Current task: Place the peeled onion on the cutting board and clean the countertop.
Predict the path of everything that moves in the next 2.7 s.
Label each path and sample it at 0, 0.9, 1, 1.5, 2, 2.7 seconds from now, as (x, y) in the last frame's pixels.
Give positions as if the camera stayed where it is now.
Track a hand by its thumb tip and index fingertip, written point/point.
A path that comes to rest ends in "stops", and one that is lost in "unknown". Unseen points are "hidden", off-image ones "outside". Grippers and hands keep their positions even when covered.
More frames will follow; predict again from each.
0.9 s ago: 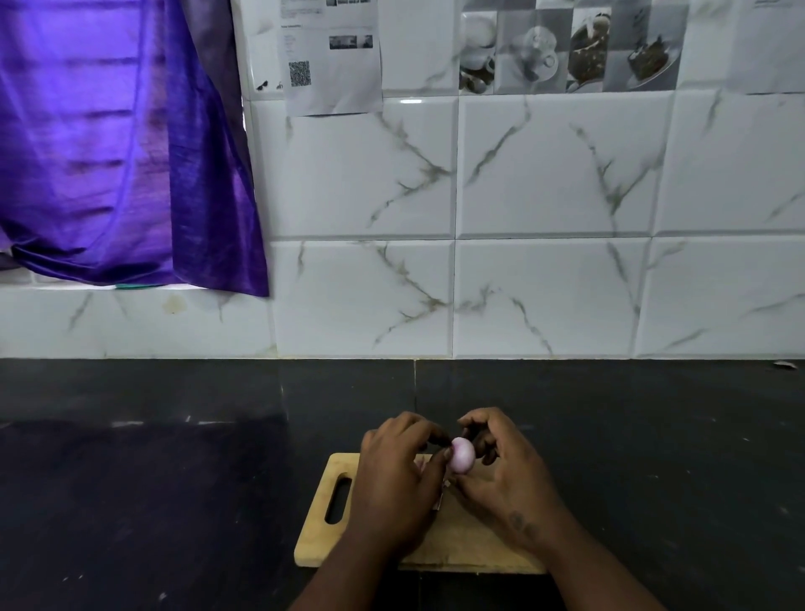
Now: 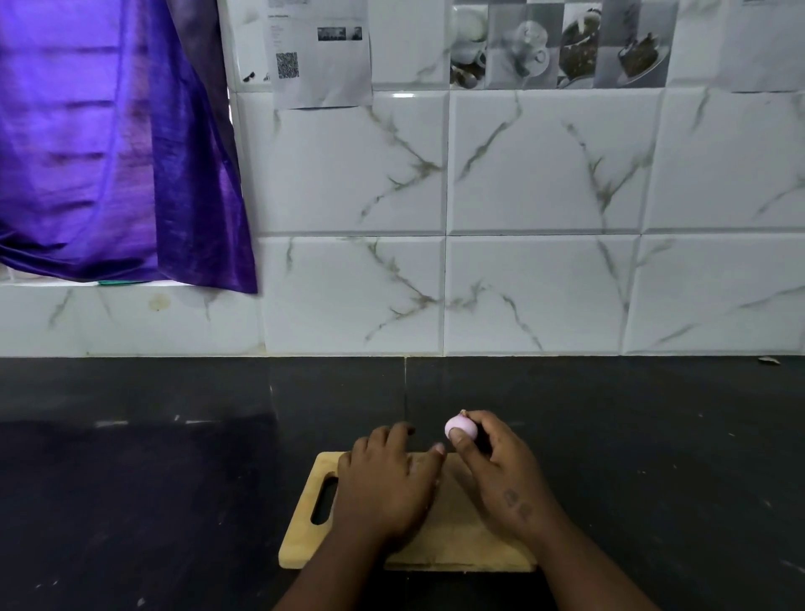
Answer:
small peeled onion: (460, 428) (469, 429) (466, 431) (345, 501) (424, 492) (414, 499)
bunch of onion peels: hidden hidden hidden (341, 553) outside outside
left hand: (440, 445)/(419, 424) (439, 474)/(436, 466) (439, 487)/(432, 482) (308, 508)/(350, 524) (249, 576)/outside (279, 594)/outside
right hand: (454, 428)/(453, 421) (463, 424)/(459, 434) (460, 427)/(459, 438) (357, 486)/(313, 526) (406, 502)/(429, 488) (380, 554)/(395, 516)

